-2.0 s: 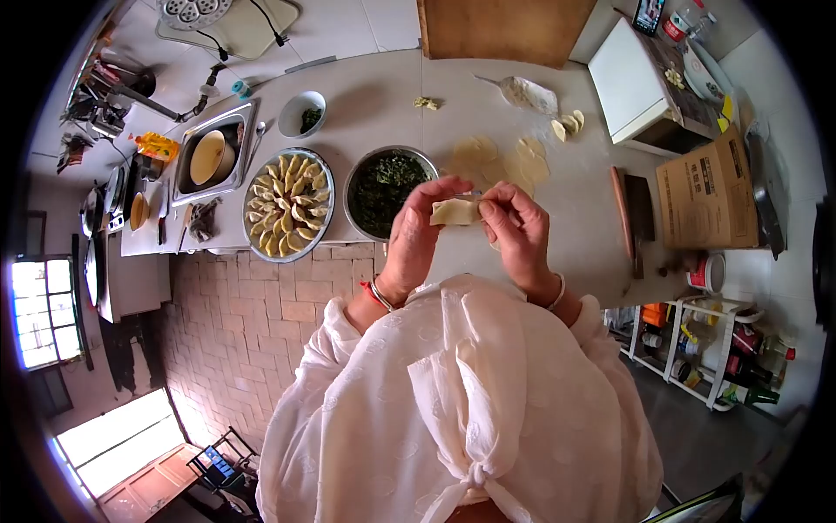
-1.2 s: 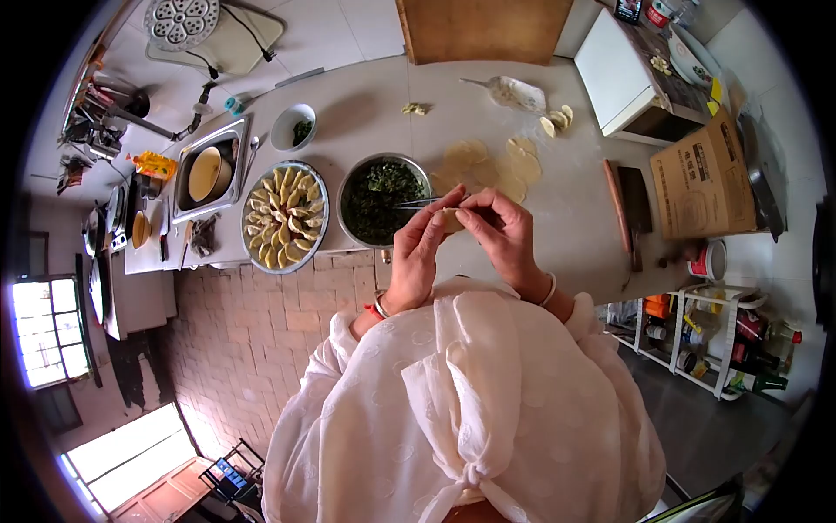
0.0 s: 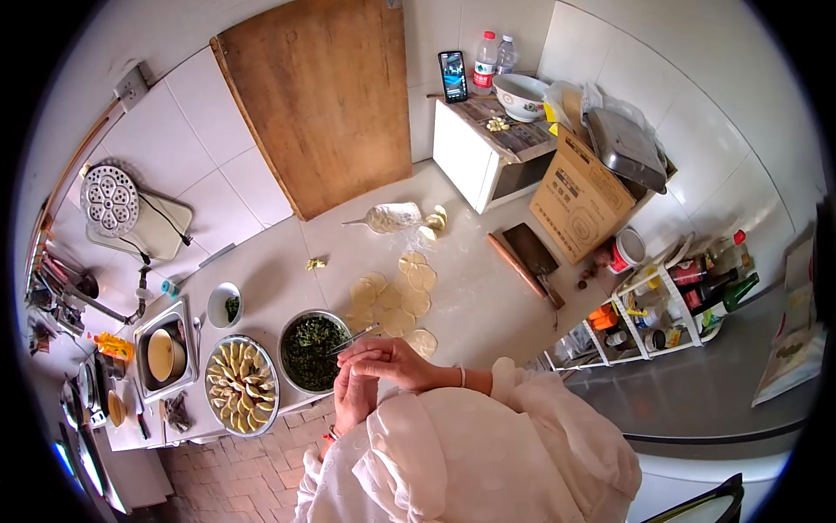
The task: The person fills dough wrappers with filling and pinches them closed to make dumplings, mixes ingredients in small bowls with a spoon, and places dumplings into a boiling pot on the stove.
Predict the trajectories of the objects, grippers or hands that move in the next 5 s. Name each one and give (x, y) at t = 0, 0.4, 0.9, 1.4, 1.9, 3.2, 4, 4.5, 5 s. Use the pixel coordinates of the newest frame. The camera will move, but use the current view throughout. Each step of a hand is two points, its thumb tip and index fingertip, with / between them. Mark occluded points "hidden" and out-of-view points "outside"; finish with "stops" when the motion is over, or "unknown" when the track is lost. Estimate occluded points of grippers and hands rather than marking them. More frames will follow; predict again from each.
pleated dumpling: hidden hidden (319, 350) (333, 359) (352, 371) (378, 350) (388, 356) hidden hidden
left hand: (355, 369)/(373, 354) (345, 360)/(360, 353) (293, 354)/(314, 321) (342, 363)/(310, 331) (367, 366)/(336, 333) (387, 352)/(364, 320) (399, 365)/(375, 328) (400, 356)/(394, 331) (417, 351)/(419, 337)
right hand: (359, 368)/(346, 362) (347, 357)/(338, 358) (355, 328)/(350, 322) (352, 344)/(357, 348) (358, 354)/(345, 349) (389, 329)/(378, 326) (388, 343)/(400, 342) (396, 346)/(407, 342) (404, 336)/(420, 334)

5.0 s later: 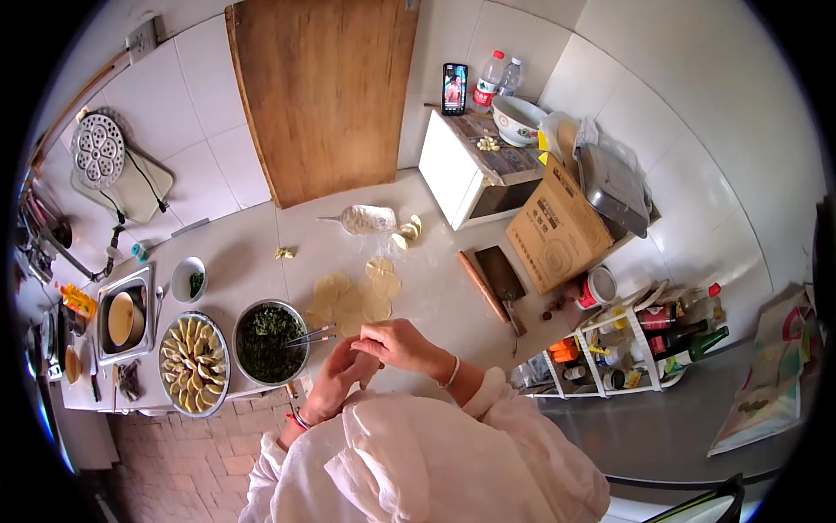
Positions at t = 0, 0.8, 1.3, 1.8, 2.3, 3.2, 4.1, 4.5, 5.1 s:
pleated dumpling: hidden (366, 320) (367, 330) (401, 284) (388, 242) stops
round dough wrapper: hidden hidden hidden hidden (384, 281) (386, 287) (381, 289) (411, 290) (402, 342)
left hand: (367, 358)/(371, 345) (370, 329)/(367, 317) (371, 333)/(369, 324) (375, 330)/(371, 318) (357, 338)/(359, 330) (355, 355)/(363, 350) (370, 361)/(376, 358) (371, 347)/(377, 344) (400, 330)/(408, 333)
right hand: (356, 341)/(372, 342) (386, 326)/(391, 333) (386, 333)/(389, 334) (403, 276)/(406, 278) (388, 240)/(391, 237) (394, 281)/(393, 277) (382, 285)/(379, 285) (417, 283)/(415, 281) (418, 306)/(417, 296)

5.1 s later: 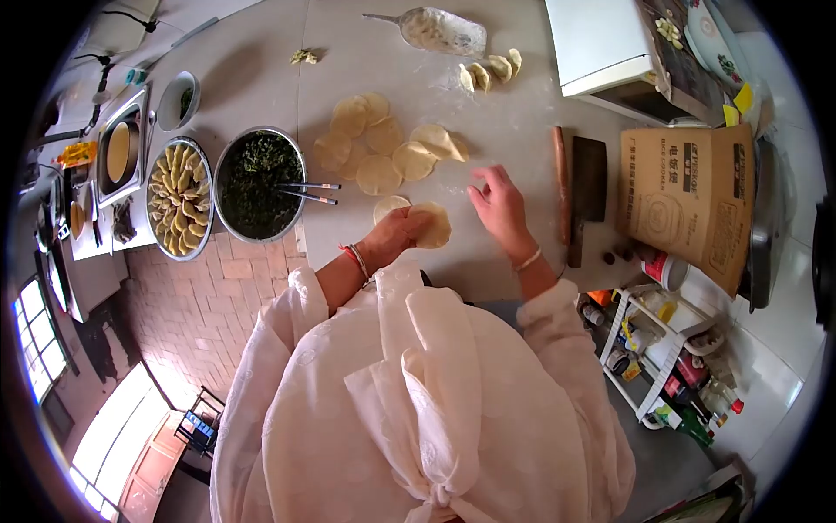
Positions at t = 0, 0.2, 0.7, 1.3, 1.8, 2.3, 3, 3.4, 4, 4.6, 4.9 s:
round dough wrapper: (430, 225) (451, 238) (451, 231) stops
dough wrapper for a dumpling: (432, 140) (432, 140) (433, 138) (439, 124) (456, 145) (374, 213) (268, 268) (236, 275) (231, 247) stops
round dough wrapper: (456, 146) (445, 143) (453, 144) (463, 129) (460, 175) (424, 152) stops
pair of dark chopsticks: (308, 191) (308, 191) (308, 191) (308, 191) (308, 191) (308, 191) (308, 191) (280, 187) (298, 173) (298, 204) (299, 211)
left hand: (432, 216)/(442, 218) (450, 229)/(456, 231) (422, 134)/(414, 119) (443, 123)/(436, 112) (442, 134)/(468, 133) (365, 210)/(376, 191) (252, 263)/(275, 249) (231, 275)/(237, 261) (221, 245)/(232, 233) stops
right hand: (471, 190)/(475, 175) (461, 161)/(456, 146) (457, 151)/(457, 138) (486, 116)/(478, 116) (487, 156)/(475, 150) (390, 204)/(388, 206) (292, 281)/(295, 275) (275, 193)/(275, 181) (275, 173)/(277, 164) (276, 204)/(274, 195) (272, 208)/(271, 200)

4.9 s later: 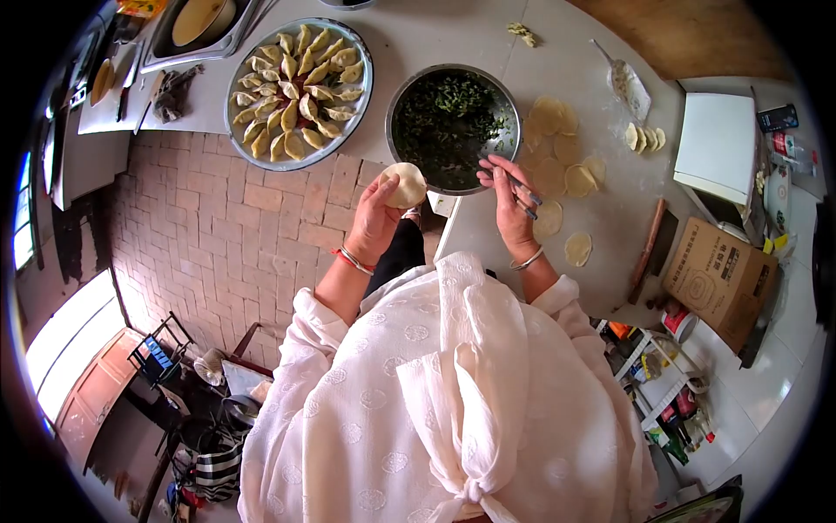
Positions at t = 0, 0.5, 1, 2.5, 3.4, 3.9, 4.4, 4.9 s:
dough wrapper for a dumpling: (404, 186) (402, 184) (407, 152) (382, 163) (417, 141) (415, 145) (413, 153) (361, 168)
pair of dark chopsticks: (511, 183) (478, 172) (527, 167) (491, 155) (479, 196) (517, 200) (513, 188) (523, 181)
left hand: (395, 176)/(410, 170) (388, 173)/(409, 168) (379, 138)/(413, 131) (345, 155)/(386, 142) (373, 128)/(421, 116) (370, 131)/(421, 118) (367, 137)/(417, 125) (321, 162)/(364, 147)
right hand: (500, 169)/(491, 158) (490, 164)/(477, 157) (546, 165)/(528, 154) (495, 146)/(485, 140) (487, 204)/(486, 190) (533, 198)/(519, 185) (530, 181)/(515, 171) (520, 169)/(511, 164)

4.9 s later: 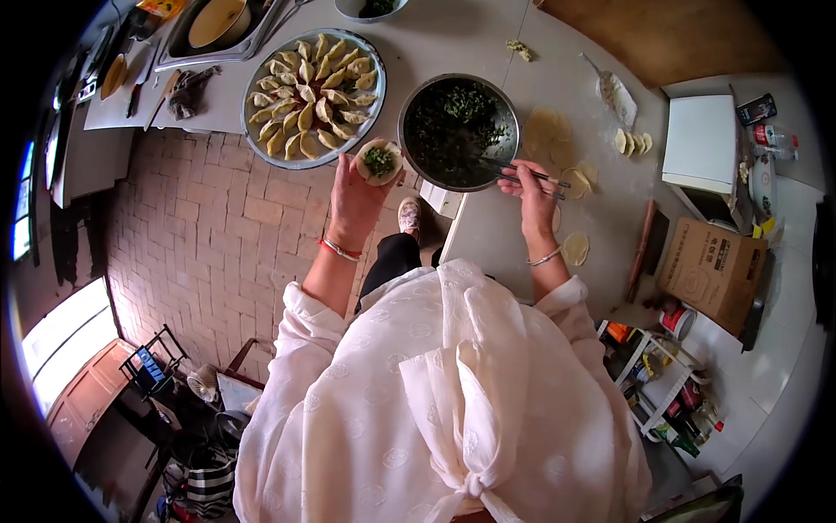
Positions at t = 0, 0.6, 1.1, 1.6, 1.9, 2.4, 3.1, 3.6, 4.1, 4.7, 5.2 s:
dough wrapper for a dumpling: (379, 161) (392, 153) (445, 130) (453, 133) (453, 135) (455, 134) (464, 156) (540, 190) (537, 214) (542, 220) (553, 217)
pair of dark chopsticks: (525, 177) (523, 168) (499, 185) (544, 184) (554, 180) (563, 184) (518, 164) (561, 186) stops
left hand: (342, 153)/(382, 142) (356, 144)/(395, 132) (407, 114)/(449, 109) (413, 116)/(458, 112) (412, 119)/(458, 112) (415, 118)/(459, 111) (421, 137)/(472, 130) (502, 159)/(553, 165) (528, 178)/(553, 182) (547, 216)/(555, 201) (546, 202)/(562, 199)
right hand: (522, 165)/(514, 162) (524, 154)/(513, 151) (499, 197)/(496, 184) (559, 182)/(548, 171) (573, 180)/(560, 168) (575, 178)/(562, 166) (515, 158)/(510, 166) (547, 222)/(553, 215) (537, 253)/(544, 243) (555, 213)/(563, 212) (590, 198)/(590, 201)

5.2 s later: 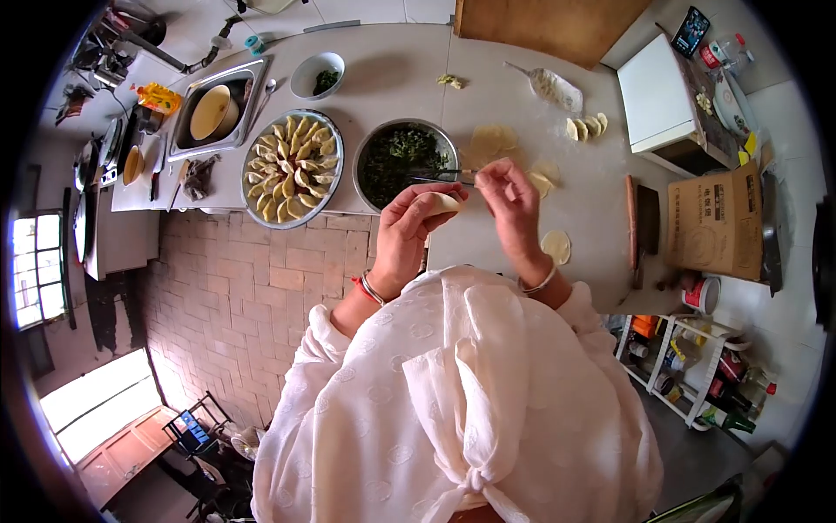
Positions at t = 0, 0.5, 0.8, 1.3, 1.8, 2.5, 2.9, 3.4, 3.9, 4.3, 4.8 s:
dough wrapper for a dumpling: (443, 204) (445, 206) (447, 209) (440, 207) (448, 205) (446, 204) (452, 196) (490, 182) (483, 198) (503, 204) hidden
left hand: (427, 193)/(448, 186) (423, 204)/(445, 186) (427, 210)/(446, 186) (439, 211)/(443, 190) (433, 203)/(441, 195) (447, 199)/(451, 190) (380, 187)/(464, 146) (469, 170)/(500, 154) (477, 192)/(495, 183) (492, 192)/(513, 188) (518, 225)/(543, 221)
right hand: (478, 177)/(483, 180) (461, 215)/(468, 204) (466, 216)/(469, 200) (463, 222)/(457, 204) (461, 218)/(467, 194) (464, 197)/(465, 197) (490, 181)/(483, 184) (506, 175)/(503, 177) (490, 199)/(491, 195) (506, 191)/(517, 176) (521, 225)/(512, 212)

